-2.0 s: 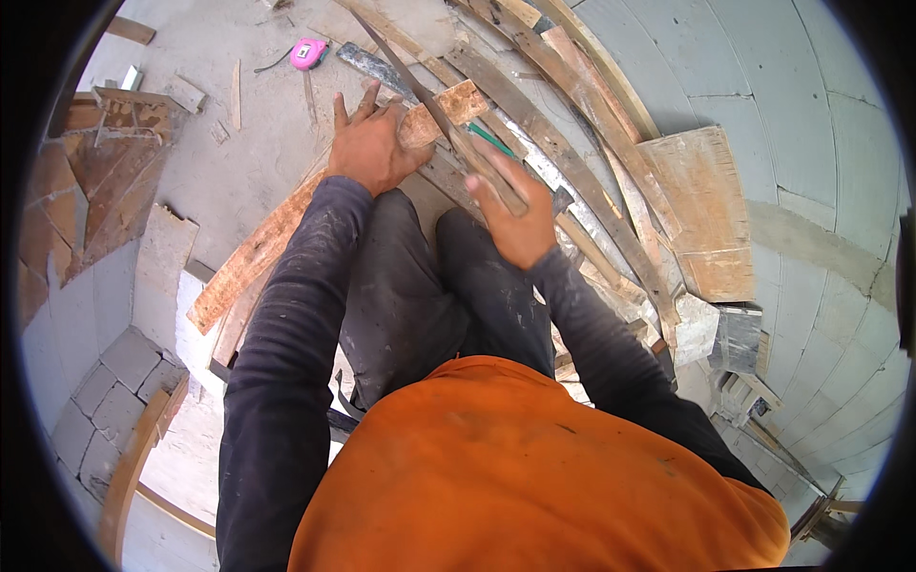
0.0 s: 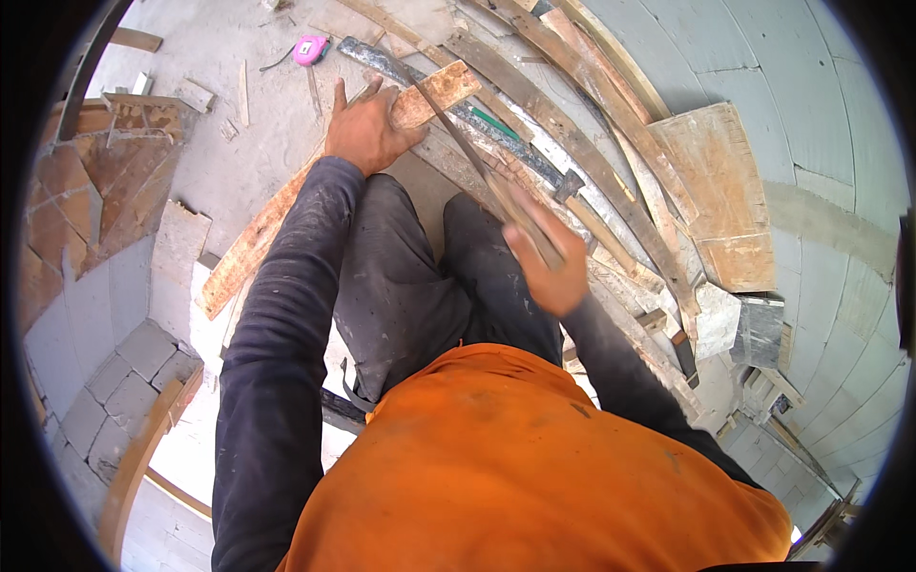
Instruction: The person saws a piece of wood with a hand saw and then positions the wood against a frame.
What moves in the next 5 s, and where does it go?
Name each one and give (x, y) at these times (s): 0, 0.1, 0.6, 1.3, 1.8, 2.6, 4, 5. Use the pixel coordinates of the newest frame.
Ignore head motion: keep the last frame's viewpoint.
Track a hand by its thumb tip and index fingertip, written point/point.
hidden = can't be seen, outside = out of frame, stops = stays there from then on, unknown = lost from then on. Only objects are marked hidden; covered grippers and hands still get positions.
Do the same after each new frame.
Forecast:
hand saw with wooden handle: (479, 166) (505, 207) (507, 185) (435, 102) (456, 129) (422, 78) (428, 82) (419, 74)
left hand: (423, 129)/(392, 92) (423, 130)/(393, 94) (419, 131)/(388, 96) (427, 125)/(399, 88) (420, 116)/(390, 77) (439, 123)/(412, 82) (424, 128)/(395, 87) (425, 125)/(394, 86)
right hand: (509, 232)/(518, 188) (532, 276)/(542, 228) (533, 245)/(538, 201) (463, 142)/(473, 108) (496, 184)/(503, 145) (448, 120)/(460, 89) (441, 125)/(450, 91) (438, 112)/(447, 79)

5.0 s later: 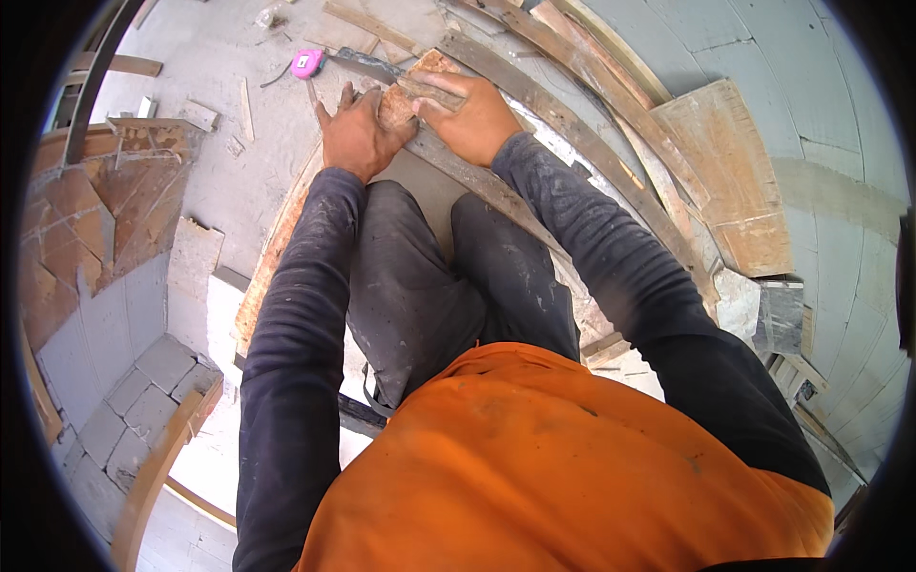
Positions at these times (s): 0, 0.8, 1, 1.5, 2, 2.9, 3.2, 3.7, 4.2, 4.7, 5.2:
hand saw with wooden handle: (395, 76) (486, 147) (395, 91) (391, 85) (415, 94) (412, 80) (464, 156) (463, 138) (434, 119) (431, 110) (424, 98)
left hand: (411, 126)/(377, 92) (408, 120)/(374, 90) (414, 121)/(380, 89) (409, 122)/(376, 88) (408, 128)/(378, 91) (412, 122)/(380, 85) (392, 130)/(360, 96) (400, 123)/(364, 90) (401, 126)/(371, 88) stops
right hand: (418, 110)/(424, 77) (534, 206)/(532, 154) (431, 116)/(436, 83) (434, 123)/(439, 95) (454, 149)/(456, 113) (440, 115)/(446, 83) (523, 220)/(514, 163) (509, 177)/(509, 136) (472, 149)/(476, 112) (470, 142)/(470, 108) (451, 141)/(453, 109)

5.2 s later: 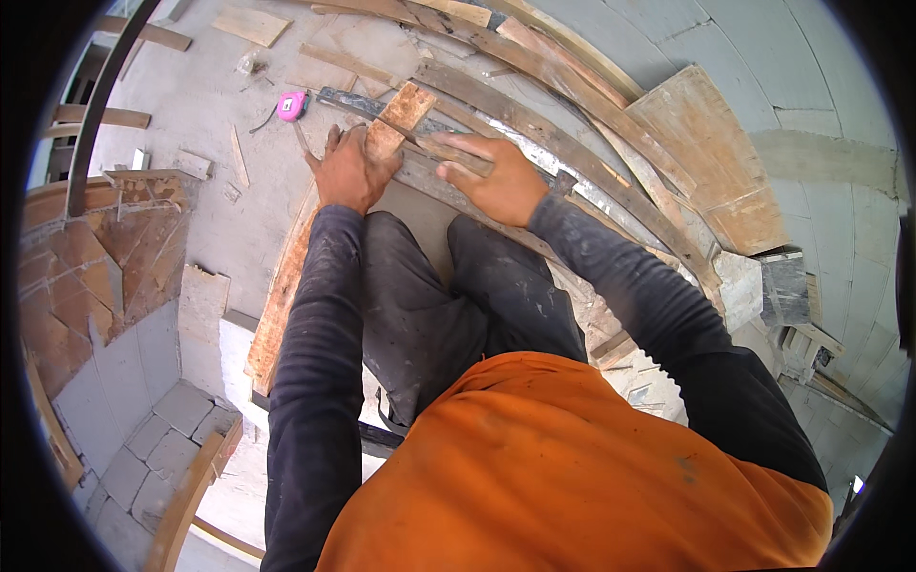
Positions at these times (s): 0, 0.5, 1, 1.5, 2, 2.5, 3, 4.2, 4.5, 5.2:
hand saw with wooden handle: (408, 136) (404, 140) (419, 157) (571, 132) (557, 155) (548, 145) (553, 160) stops
orange-brown wooden plank: (301, 236) (304, 223) (294, 230) (293, 231) (306, 229) (303, 244) (375, 330) (484, 353) (500, 337) (516, 332)
left hand: (398, 160)/(366, 130) (393, 166)/(363, 134) (388, 165)/(356, 135) (384, 171)/(350, 137) (322, 245)/(273, 216) (304, 307)/(270, 289) (368, 367)/(340, 356) (467, 404)/(446, 399) (475, 405)/(444, 390) (484, 409)/(466, 397)
right hand: (439, 172)/(438, 142) (434, 174)/(430, 143) (463, 202)/(458, 171) (647, 162)/(616, 150) (607, 181)/(602, 188) (594, 165)/(605, 160) (425, 249)/(427, 235) (516, 291)/(504, 290) (524, 301)/(513, 292) (538, 321)/(534, 300)

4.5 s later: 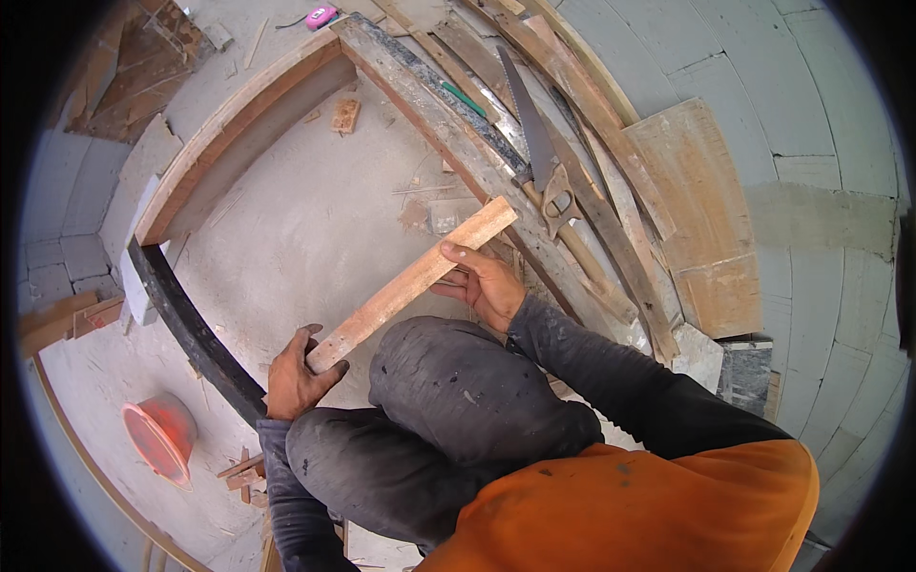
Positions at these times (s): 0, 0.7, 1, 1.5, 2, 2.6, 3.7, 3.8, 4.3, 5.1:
orange-brown wooden plank: (405, 289) (428, 297) (430, 318) (423, 328) (398, 338) (394, 328) (430, 374) (430, 366) (477, 339) (475, 351)
left hand: (343, 367)/(318, 333) (353, 379)/(340, 359) (351, 390)/(334, 367) (361, 390)/(338, 367) (375, 381)/(353, 355) (380, 374)/(353, 358) (414, 405)/(387, 381) (409, 401)/(383, 378) (476, 381)/(451, 332) (472, 371)/(454, 346)
right hand: (449, 244)/(443, 244) (457, 275)/(465, 275) (466, 302)/(460, 300) (476, 295)/(461, 292) (510, 269)/(496, 262) (511, 256)/(494, 249) (545, 298)/(525, 283) (531, 293)/(515, 279) (498, 320)/(487, 320) (566, 337)/(541, 338)

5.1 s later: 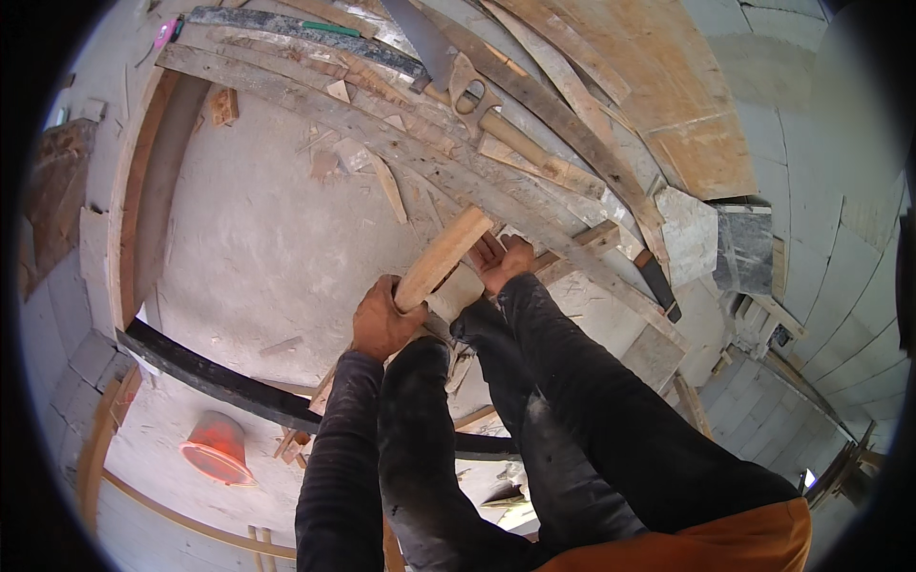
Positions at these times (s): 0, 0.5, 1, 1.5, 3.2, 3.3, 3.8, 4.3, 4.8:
orange-brown wooden plank: (425, 276) (407, 267) (400, 269) (417, 252) (342, 325) (341, 327) (359, 363) (346, 358) (351, 332)
left hand: (421, 304)/(399, 282) (408, 297)/(384, 278) (403, 296)/(380, 280) (414, 280)/(388, 262) (319, 414)/(338, 393) (319, 413)/(339, 393) (320, 412)/(340, 393) (317, 411)/(342, 393) (309, 406)/(336, 393)
right hand: (520, 232)/(497, 235) (474, 203)/(447, 199) (487, 237)/(464, 238) (473, 187)/(454, 187) (344, 414)/(332, 358) (343, 415)/(332, 358) (341, 417)/(333, 370) (329, 401)/(322, 359) (352, 401)/(325, 369)

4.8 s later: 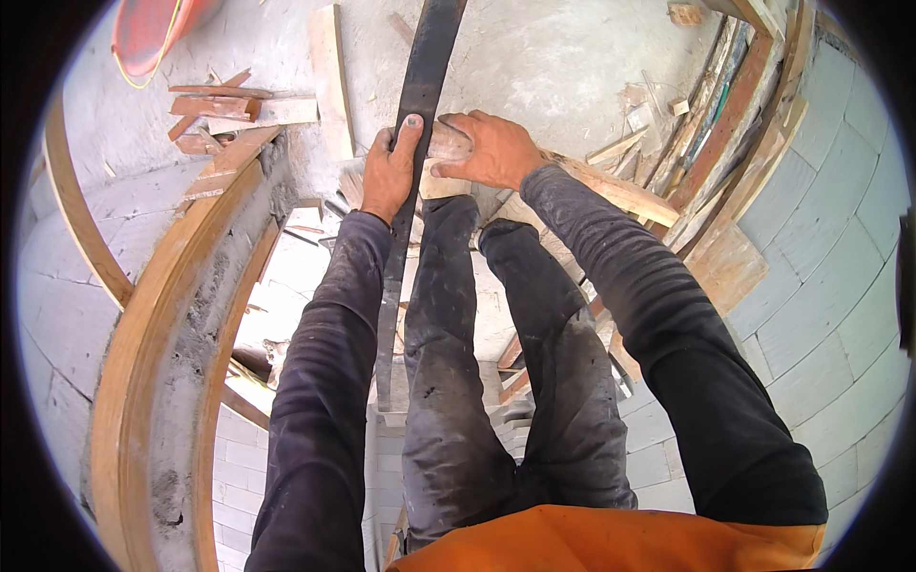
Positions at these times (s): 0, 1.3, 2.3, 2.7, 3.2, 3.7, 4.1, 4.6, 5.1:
orange-brown wooden plank: (565, 169) (568, 167) (554, 165) (543, 199) (566, 199) (569, 195) (563, 183) (558, 177) (555, 175)
left hand: (418, 118)/(407, 139) (411, 119)/(400, 147) (408, 119)/(397, 143) (402, 119)/(397, 143) (409, 169)/(421, 171) (400, 160)/(422, 165) (414, 157)/(446, 155) (404, 126)/(396, 127) (441, 148)/(418, 134)
right hand: (440, 174)/(448, 120) (458, 166)/(449, 138) (453, 164)/(476, 130) (458, 205)/(474, 162) (440, 210)/(449, 170) (495, 214)/(494, 162) (507, 201)/(507, 151) (520, 192)/(511, 149) (520, 189)/(513, 149)

